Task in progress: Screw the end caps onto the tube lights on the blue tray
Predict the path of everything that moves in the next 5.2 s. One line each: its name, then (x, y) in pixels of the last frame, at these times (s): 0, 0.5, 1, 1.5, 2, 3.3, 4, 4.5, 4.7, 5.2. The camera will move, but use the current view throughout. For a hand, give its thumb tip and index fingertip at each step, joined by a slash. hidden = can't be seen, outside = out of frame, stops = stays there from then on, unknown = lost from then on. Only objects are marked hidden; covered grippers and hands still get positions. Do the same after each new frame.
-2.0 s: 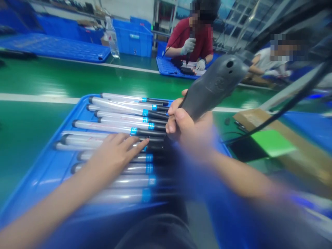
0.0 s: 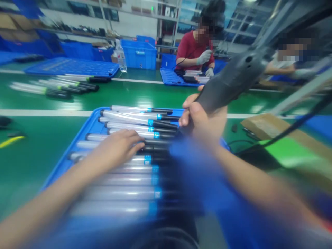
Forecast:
dark gray electric screwdriver: (224, 86) (178, 98) (178, 95) (174, 97) (171, 96) (192, 98) (190, 97) (191, 91) (191, 83) (192, 90)
left hand: (145, 145)/(144, 145) (141, 145)/(140, 142) (142, 146)/(143, 143) (142, 147)/(143, 145) (142, 146)/(142, 144) (159, 145)/(159, 140) (159, 146)/(159, 141) (161, 145)/(160, 139) (158, 140)/(154, 141) (158, 143)/(154, 134)
right hand: (188, 106)/(190, 108) (154, 110)/(161, 110) (154, 109)/(164, 102) (152, 110)/(163, 103) (153, 107)/(161, 104) (173, 107)/(183, 100) (171, 106)/(177, 106) (168, 102)/(173, 101) (166, 97)/(170, 99) (171, 99)/(175, 100)

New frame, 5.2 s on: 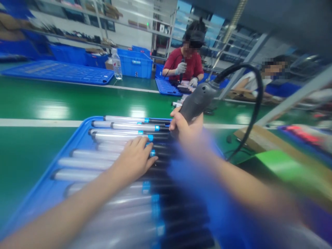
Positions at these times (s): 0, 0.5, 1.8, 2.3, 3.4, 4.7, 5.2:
dark gray electric screwdriver: (195, 105) (183, 109) (201, 105) (200, 103) (194, 104) (198, 109) (185, 104)
left hand: (155, 156)/(152, 146) (156, 157)/(153, 146) (147, 141)/(149, 131) (147, 147)/(148, 138) (149, 152)/(156, 146) (151, 157)/(158, 151) (159, 157)/(159, 149)
right hand: (173, 113)/(177, 114) (166, 116)/(174, 111) (181, 109)/(190, 107) (181, 108)/(190, 105) (175, 111)/(184, 106) (174, 117)/(184, 115) (165, 114)/(174, 109)

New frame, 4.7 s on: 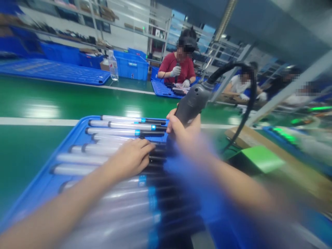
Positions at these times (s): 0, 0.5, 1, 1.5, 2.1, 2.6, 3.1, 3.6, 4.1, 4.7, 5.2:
dark gray electric screwdriver: (190, 108) (179, 104) (183, 104) (182, 105) (162, 103) (160, 104) (166, 99) (165, 96) (162, 100) (179, 100) (179, 99)
left hand: (148, 154)/(155, 149) (156, 154)/(156, 147) (146, 141)/(144, 135) (140, 140)/(134, 131) (140, 143)/(134, 135) (140, 143)/(134, 135) (140, 142)/(135, 134) (138, 139)/(136, 140) (137, 138)/(135, 138) (133, 135)/(131, 126) (131, 134)/(130, 127)
right hand: (170, 115)/(179, 114) (161, 113)/(169, 108) (168, 108)/(174, 108) (165, 110)/(171, 108) (148, 107)/(154, 105) (146, 109)/(154, 106) (150, 104)/(156, 102) (147, 103)/(153, 101) (145, 105)/(149, 103) (168, 101)/(173, 100) (167, 102)/(173, 101)

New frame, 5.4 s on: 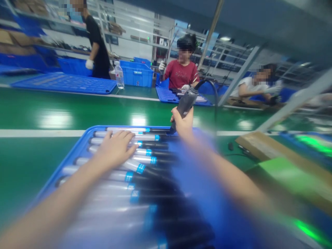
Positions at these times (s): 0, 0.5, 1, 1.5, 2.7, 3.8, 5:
dark gray electric screwdriver: (184, 107) (185, 105) (188, 101) (175, 99) (162, 101) (162, 102) (201, 99)
left hand: (136, 144)/(134, 136) (135, 144)/(134, 136) (140, 144)/(138, 135) (135, 141)/(134, 138) (137, 149)/(138, 140) (135, 150)/(135, 146) (153, 138)/(149, 141)
right hand: (173, 109)/(179, 108) (172, 107)/(180, 106) (172, 105)/(179, 103) (157, 104)/(163, 103) (148, 107)/(155, 103) (149, 108)/(156, 107) (179, 104)/(183, 104)

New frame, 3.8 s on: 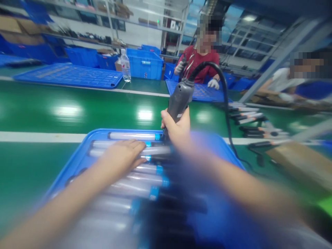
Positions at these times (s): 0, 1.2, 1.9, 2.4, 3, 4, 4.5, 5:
dark gray electric screwdriver: (179, 104) (248, 107) (196, 99) (186, 103) (184, 100) (263, 121) (263, 152) (262, 161)
left hand: (142, 158)/(142, 152) (164, 145)/(158, 147) (149, 135)/(148, 137) (150, 136)/(150, 135) (149, 137)/(149, 134) (193, 163)/(186, 161) (150, 153)/(150, 143) outside
right hand: (161, 112)/(170, 110) (211, 113)/(216, 112) (180, 104)/(185, 102) (170, 109)/(176, 106) (169, 106)/(176, 105) (231, 128)/(231, 122) (242, 159)/(241, 155) (236, 171)/(235, 160)

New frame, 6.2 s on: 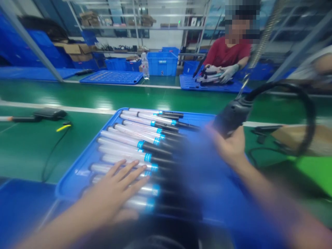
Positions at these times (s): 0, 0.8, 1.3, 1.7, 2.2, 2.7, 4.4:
dark gray electric screwdriver: (228, 120) (233, 121) (226, 125) (222, 126) (222, 123) (228, 122) (242, 123)
bunch of tube lights with blue bands and black handles: (145, 158) (152, 152) (153, 137) (158, 124) (165, 111) (177, 103) (210, 102)
left hand: (140, 213)/(151, 180) (142, 185)/(150, 170) (147, 162)/(154, 149) (153, 139)/(159, 130) (160, 119)/(164, 113) (170, 109)/(171, 104) (188, 112)/(191, 111)
right hand: (204, 127)/(209, 128) (206, 131)/(208, 130) (204, 131)/(206, 131) (204, 132)/(204, 130) (204, 133)/(203, 132) (204, 133)/(202, 133) (202, 133)/(206, 130)

